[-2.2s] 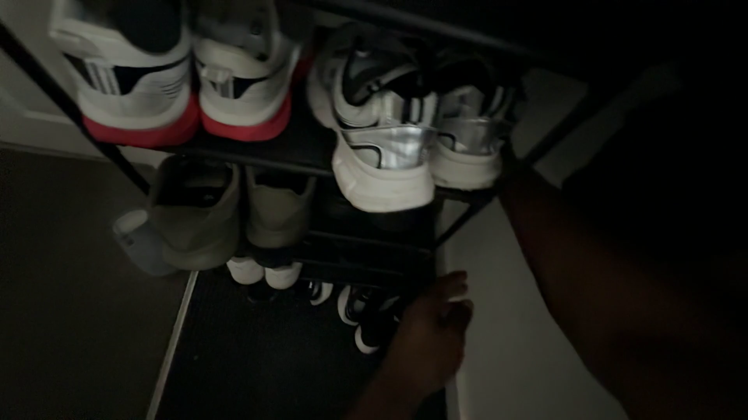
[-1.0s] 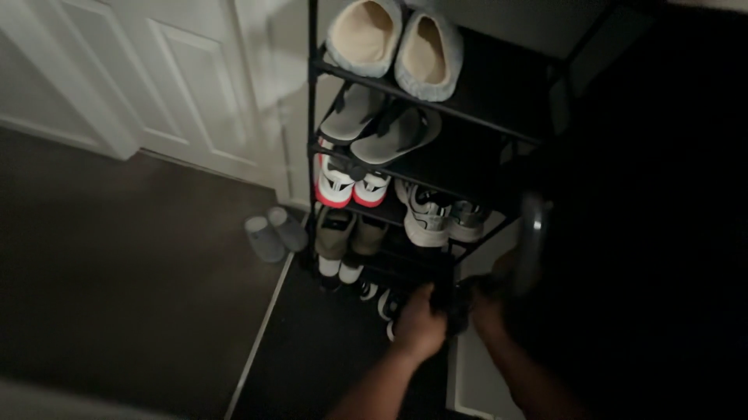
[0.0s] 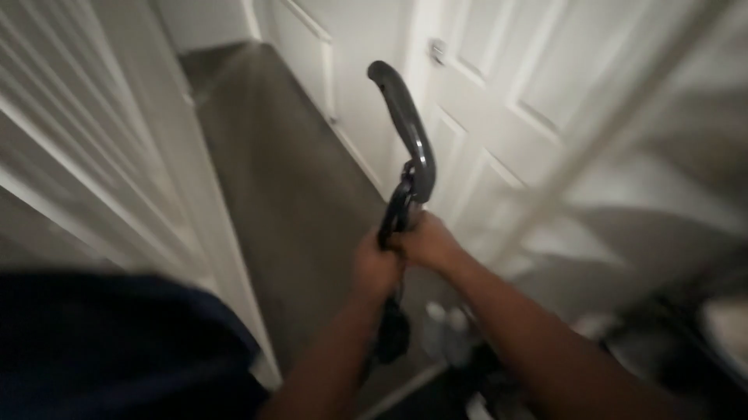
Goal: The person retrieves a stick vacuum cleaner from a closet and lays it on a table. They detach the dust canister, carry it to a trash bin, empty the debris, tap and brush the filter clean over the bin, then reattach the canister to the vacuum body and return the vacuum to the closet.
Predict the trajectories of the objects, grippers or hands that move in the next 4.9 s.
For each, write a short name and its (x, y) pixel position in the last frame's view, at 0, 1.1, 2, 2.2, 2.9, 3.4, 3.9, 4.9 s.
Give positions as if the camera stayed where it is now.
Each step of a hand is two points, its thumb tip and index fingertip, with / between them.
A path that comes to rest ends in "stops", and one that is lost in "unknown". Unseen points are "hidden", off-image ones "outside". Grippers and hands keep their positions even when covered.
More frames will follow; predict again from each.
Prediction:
black stick vacuum cleaner body: (395, 268) (265, 29) outside outside outside outside outside outside
translucent dust canister with floor head: (390, 338) (270, 60) outside outside outside outside outside outside
white panelled door: (210, 21) (210, 21) (210, 21) (210, 21) (210, 21) (210, 21) outside outside
left hand: (396, 242)/(398, 232) (258, 3)/outside outside outside outside outside outside outside
right hand: (391, 239)/(396, 239) outside outside outside outside outside outside outside

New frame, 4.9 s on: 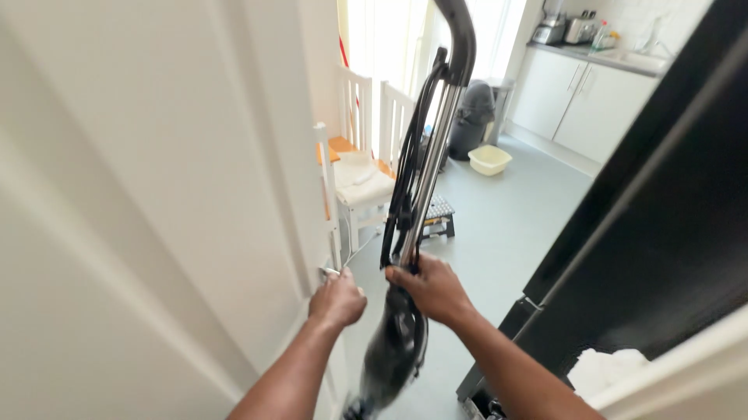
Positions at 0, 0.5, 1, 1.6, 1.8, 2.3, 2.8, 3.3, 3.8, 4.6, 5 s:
black stick vacuum cleaner body: (404, 286) (373, 241) (331, 193) (306, 88) (276, 75) (166, 122) (171, 180) (200, 207) (210, 208) (226, 207) (233, 205)
translucent dust canister with floor head: (381, 379) (367, 318) (344, 251) (334, 139) (318, 117) (247, 119) (247, 166) (264, 185) (270, 188) (283, 185) (287, 184)
white panelled door: (175, 198) (98, 233) hidden hidden hidden hidden hidden hidden hidden hidden hidden
left hand: (357, 287)/(345, 274) (309, 305)/(301, 296) (259, 314)/(250, 307) (317, 150)/(311, 147) (310, 102)/(298, 107) (200, 116)/(198, 128) (187, 171)/(198, 181) (223, 198)/(234, 211) (232, 205)/(233, 225) (243, 195)/(240, 207) (254, 192)/(251, 205)
right hand: (389, 271)/(400, 274) (357, 224)/(366, 230) (313, 175)/(323, 181) (273, 72)/(288, 80) (230, 58)/(245, 62) (166, 101)/(156, 91) (218, 179)/(200, 158) (244, 200)/(228, 179) (253, 203)/(237, 183) (271, 203)/(260, 182) (275, 200)/(264, 182)

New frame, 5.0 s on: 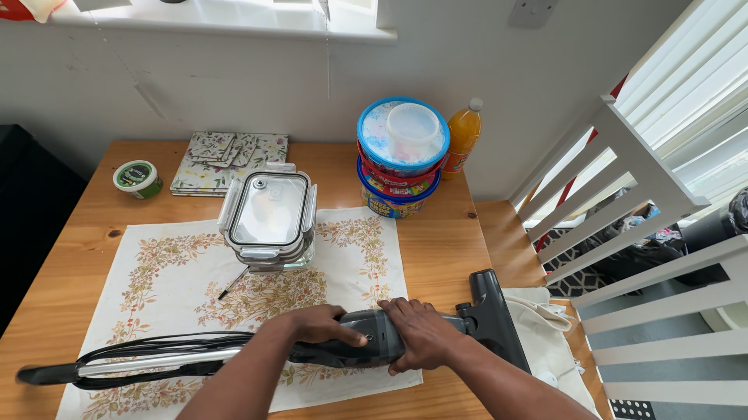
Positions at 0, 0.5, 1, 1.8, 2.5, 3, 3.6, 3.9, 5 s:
black stick vacuum cleaner body: (316, 346) (321, 345) (330, 344) (308, 330) (317, 337) (321, 343) (312, 329) (311, 334) (316, 353)
translucent dust canister with floor head: (423, 333) (422, 334) (422, 332) (422, 320) (414, 322) (417, 328) (438, 310) (447, 301) (475, 274)
white conical vacuum filter: hidden hidden hidden hidden hidden hidden (405, 313) (415, 302) (461, 259)
left hand: (359, 344)/(346, 326) (365, 342)/(352, 322) (369, 344)/(364, 318) (369, 358)/(367, 296) (363, 334)/(349, 313) (362, 339)/(350, 325) (360, 324)/(353, 312) (359, 334)/(350, 315) (354, 368)/(366, 302)
right hand: (392, 377)/(383, 300) (395, 378)/(385, 301) (393, 374)/(378, 303) (392, 360)/(382, 287) (386, 369)/(375, 293) (389, 369)/(376, 300) (422, 344)/(405, 281) (430, 336)/(417, 271) (453, 303)/(469, 225)

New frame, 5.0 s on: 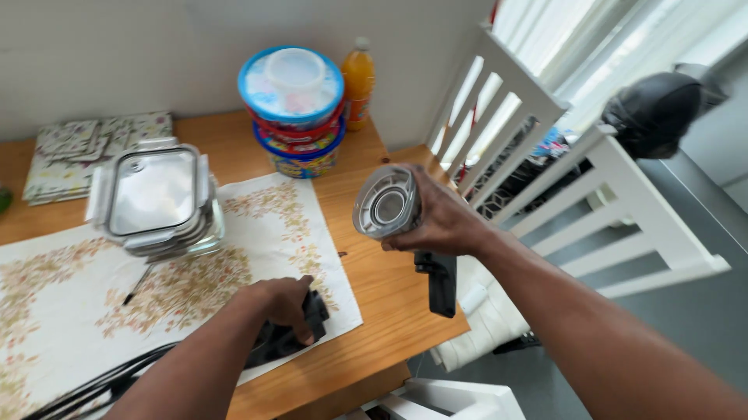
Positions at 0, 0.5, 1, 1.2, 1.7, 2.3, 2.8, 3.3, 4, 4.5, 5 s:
translucent dust canister with floor head: (403, 216) (551, 241) outside outside outside outside outside outside outside outside (703, 105)
white conical vacuum filter: (387, 204) (548, 221) outside outside outside outside outside outside outside outside (698, 98)
left hand: (306, 344)/(309, 275) (280, 351)/(297, 264) (388, 310)/(377, 274) (592, 363)/(570, 302) outside outside outside outside outside outside (721, 111)/(687, 99)
right hand: (386, 250)/(389, 168) (534, 271)/(568, 183) outside outside outside outside outside outside outside outside (687, 99)/(675, 109)

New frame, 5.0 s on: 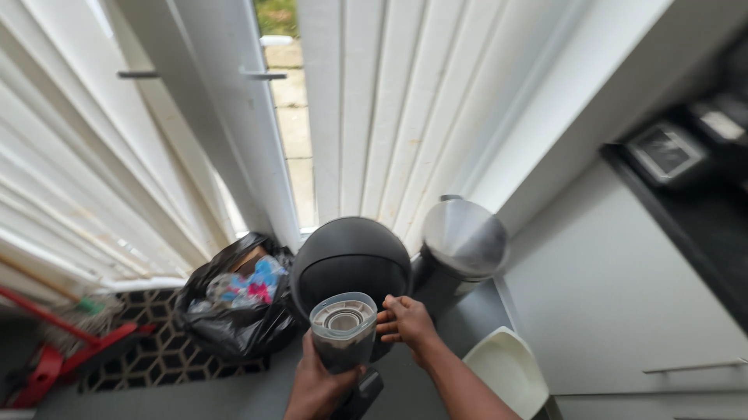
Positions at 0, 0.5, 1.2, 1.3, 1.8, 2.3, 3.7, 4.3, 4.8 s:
translucent dust canister with floor head: (344, 338) (341, 305) (357, 310) (360, 311) (363, 304) (374, 297) (356, 322) (346, 309) (350, 305)
white conical vacuum filter: (344, 320) (342, 287) (359, 295) (362, 297) (368, 288) (378, 284) (413, 295) (410, 301) (393, 302)
black domed trash bin lid: (351, 268) (368, 269) (363, 250) (375, 246) stops
left hand: (363, 365)/(331, 315) (348, 335)/(320, 288) (360, 340)/(340, 290) (361, 343)/(341, 291) (369, 332)/(352, 291) (384, 314)/(356, 289) (369, 309)/(333, 324) (355, 307)/(345, 294) (360, 320)/(323, 301)
right hand: (391, 296)/(385, 306) (376, 325)/(371, 330) (393, 251)/(389, 251) (378, 261)/(377, 264) (376, 294)/(370, 301) (386, 274)/(380, 280) (435, 278)/(428, 289) (430, 286)/(423, 299) (408, 288)/(410, 298)

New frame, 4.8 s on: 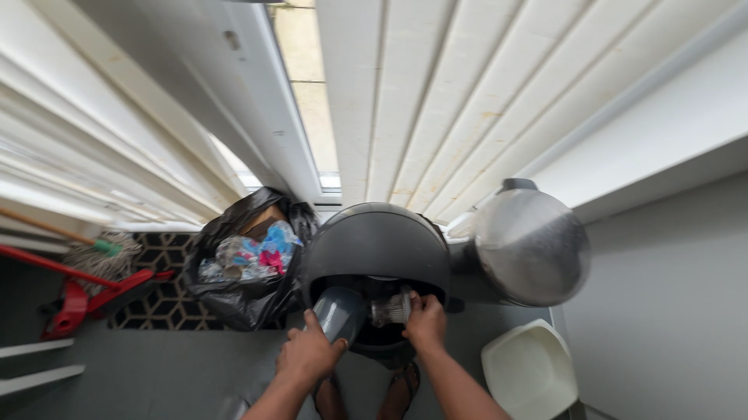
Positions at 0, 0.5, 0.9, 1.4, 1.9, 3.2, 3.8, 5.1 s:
translucent dust canister with floor head: (335, 317) (334, 326) (340, 326) (345, 320) (350, 314) (369, 311) (376, 316) (374, 320)
white conical vacuum filter: (393, 308) (389, 302) (391, 309) (395, 298) (387, 317) (397, 299) (410, 286) (411, 278)
left hand: (344, 342)/(303, 306) (342, 354)/(301, 318) (347, 356)/(308, 319) (354, 347)/(313, 313) (354, 335)/(318, 300) (371, 331)/(336, 298) (378, 337)/(347, 297) (375, 343)/(349, 301)
right hand: (412, 294)/(414, 304) (399, 302)/(398, 297) (399, 304)/(399, 298) (402, 321)/(400, 310) (397, 322)/(394, 312) (409, 300)/(406, 292) (411, 290)/(409, 284) (419, 290)/(415, 285)

